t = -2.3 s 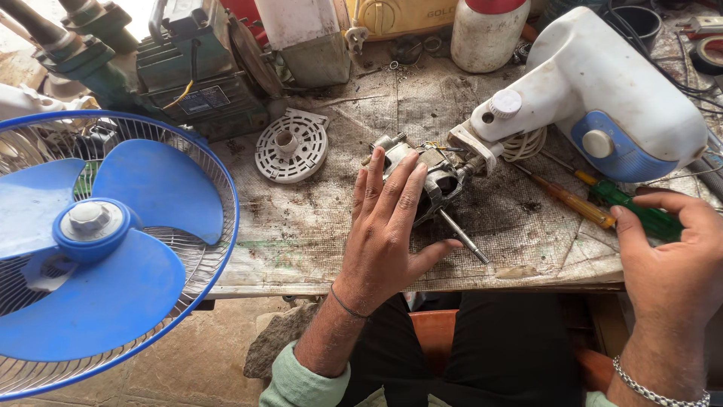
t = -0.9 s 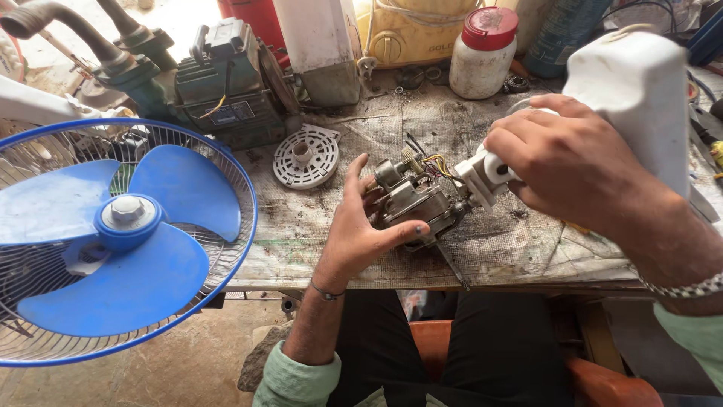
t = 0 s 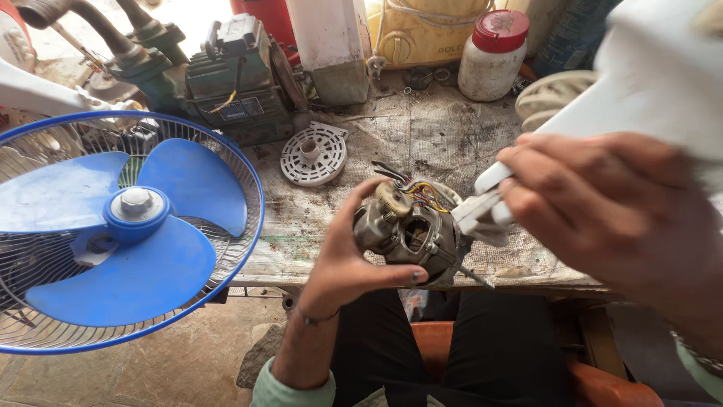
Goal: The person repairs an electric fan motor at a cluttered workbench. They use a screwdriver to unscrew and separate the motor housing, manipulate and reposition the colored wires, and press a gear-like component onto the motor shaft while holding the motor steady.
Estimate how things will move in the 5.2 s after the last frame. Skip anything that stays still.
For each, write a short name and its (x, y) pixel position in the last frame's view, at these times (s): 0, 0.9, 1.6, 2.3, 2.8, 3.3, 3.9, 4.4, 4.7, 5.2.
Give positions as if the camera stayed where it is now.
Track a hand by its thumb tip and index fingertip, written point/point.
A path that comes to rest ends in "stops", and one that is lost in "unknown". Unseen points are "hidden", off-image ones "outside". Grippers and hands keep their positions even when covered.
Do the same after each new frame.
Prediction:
metal fan motor with colored wires: (409, 232) (388, 201) (389, 234) (383, 231) (394, 230) (397, 235) (399, 236) (402, 223) stops
white and blue fan base with coiled cord: (644, 102) (575, 137) (577, 163) stops
green-handled screwdriver: hidden (616, 242) (616, 242) (585, 234) (663, 219) (633, 224) (542, 237) stops
left hand: (422, 277)/(392, 176) (393, 221)/(393, 187) (434, 278)/(419, 227) (403, 191)/(397, 154) (421, 220)/(423, 202) (413, 219)/(423, 214) (431, 284)/(433, 227) (418, 303)/(427, 259) (414, 301)/(424, 264) (416, 298)/(411, 262)
right hand: (516, 188)/(512, 178) (508, 161)/(503, 157) (590, 234)/(602, 224) (605, 257)/(614, 234) (653, 247)/(664, 237) unknown

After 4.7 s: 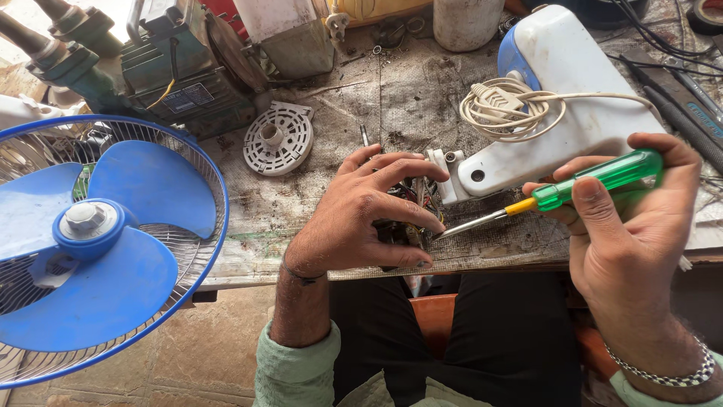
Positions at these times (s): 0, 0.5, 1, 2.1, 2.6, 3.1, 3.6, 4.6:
green-handled screwdriver: (547, 198) (542, 198) (540, 199) (535, 208) (537, 218) (538, 212) stops
left hand: (427, 275)/(432, 236) (427, 271)/(419, 236) (426, 275)/(416, 239) (429, 274)/(415, 251) (432, 276)/(417, 253) (435, 276)/(418, 251) stops
right hand: (584, 181)/(629, 146) (579, 181)/(626, 148) (580, 181)/(623, 144) (572, 189)/(612, 152) (569, 207)/(632, 159) (567, 213)/(636, 156) (566, 206)/(627, 155) (567, 199)/(631, 165)

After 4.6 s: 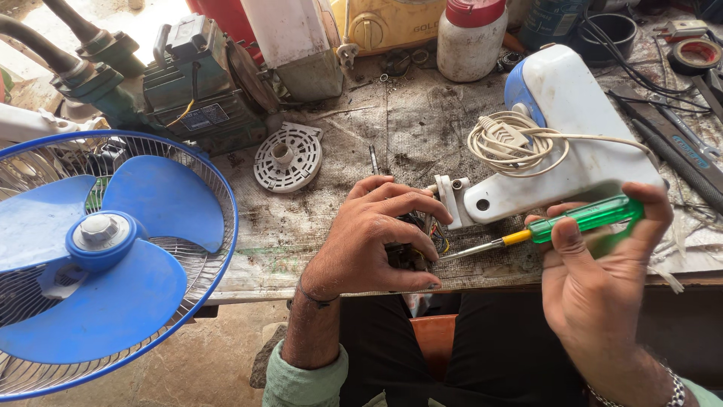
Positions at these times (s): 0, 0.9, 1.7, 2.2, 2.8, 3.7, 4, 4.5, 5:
metal fan motor with colored wires: (409, 223) (409, 221) (409, 219) (409, 220) (410, 221) (409, 220) (409, 219) (408, 218) (395, 214)
green-handled screwdriver: (541, 231) (542, 226) (540, 223) (542, 227) (541, 221) (545, 223) (546, 220) stops
left hand: (435, 290)/(423, 266) (437, 291)/(426, 263) (434, 285)/(424, 261) (437, 288)/(423, 260) (435, 287)/(425, 261) (440, 289)/(425, 261) (439, 286)/(426, 260) (441, 285)/(426, 258) (443, 260)/(434, 254)
right hand: (564, 220)/(623, 189) (568, 225)/(626, 186) (565, 225)/(626, 179) (566, 222)/(623, 187) (566, 225)/(629, 177) (566, 220)/(626, 181) (571, 220)/(632, 172) (570, 213)/(634, 171) (579, 220)/(642, 166)

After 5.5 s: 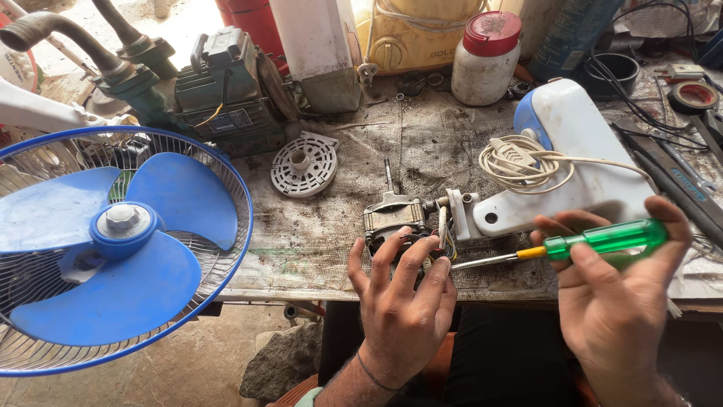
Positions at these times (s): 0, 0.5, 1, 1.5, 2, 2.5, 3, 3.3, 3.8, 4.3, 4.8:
green-handled screwdriver: (557, 248) (597, 259) (480, 282) (471, 259) (493, 284) (485, 296) (473, 282) (477, 282) (474, 280) (476, 272) (486, 265)
left hand: (445, 278)/(444, 269) (450, 269)/(449, 267) (425, 255)/(411, 253) (434, 259)/(421, 259) (459, 276)/(449, 260) (462, 281)/(451, 265) (465, 301)/(442, 232) (465, 306)/(444, 231) (465, 303)/(444, 230) (463, 297)/(445, 230) (456, 293)/(444, 235)
right hand: (577, 247)/(647, 204) (617, 259)/(668, 195) (461, 283)/(454, 256) (464, 261)/(457, 233) (475, 290)/(464, 255) (472, 292)/(461, 261) (454, 288)/(456, 255) (457, 287)/(458, 256) (457, 285)/(457, 256) (456, 283)/(457, 256) (458, 275)/(461, 281)

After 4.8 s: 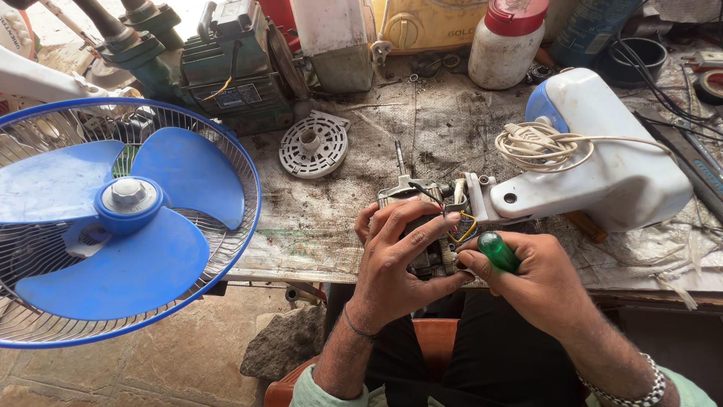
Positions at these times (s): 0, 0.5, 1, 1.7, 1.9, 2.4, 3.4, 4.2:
green-handled screwdriver: (497, 252) (496, 248) (503, 249) (502, 251) (500, 254) (504, 257) (591, 235) (576, 225)
left hand: (466, 279)/(456, 220) (472, 279)/(459, 221) (477, 281)/(462, 221) (478, 283)/(463, 224) (478, 283)/(463, 225) (478, 283)/(463, 225) (470, 267)/(454, 211) (461, 263)/(446, 206)
right hand: (468, 261)/(470, 268) (466, 254)/(469, 262) (474, 260)/(470, 256) (474, 262)/(469, 256) (474, 263)/(472, 264) (474, 264)/(470, 256) (597, 234)/(639, 189) (603, 215)/(678, 174)

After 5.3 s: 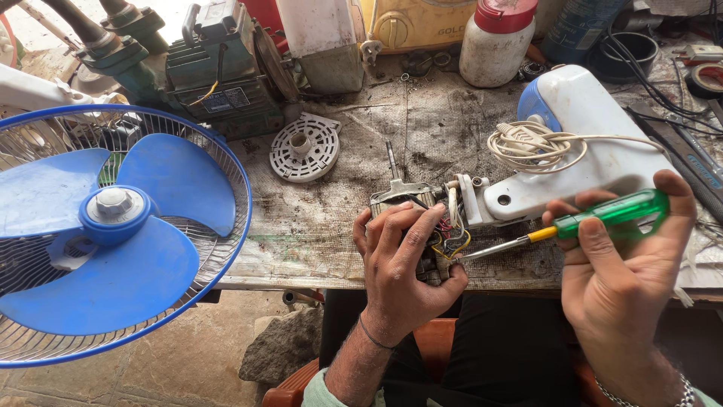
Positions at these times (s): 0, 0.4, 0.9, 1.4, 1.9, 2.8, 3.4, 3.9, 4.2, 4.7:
green-handled screwdriver: (566, 227) (567, 231) (565, 235) (567, 240) (566, 241) (571, 243) (572, 239) (573, 241) (570, 238) (583, 238)
left hand: (453, 267)/(444, 211) (453, 267)/(443, 211) (453, 267)/(440, 213) (456, 268)/(440, 213) (456, 269)/(440, 213) (456, 269)/(448, 217) (456, 271)/(449, 219) (458, 270)/(450, 216) (457, 269)/(449, 216) (477, 283)/(428, 208)
right hand: (588, 224)/(651, 190) (594, 227)/(662, 186) (590, 227)/(652, 200) (586, 226)/(648, 202) (588, 225)/(650, 200) (595, 238)/(651, 209) (600, 239)/(657, 202) (595, 239)/(654, 206) (598, 236)/(655, 200) (619, 236)/(681, 211)

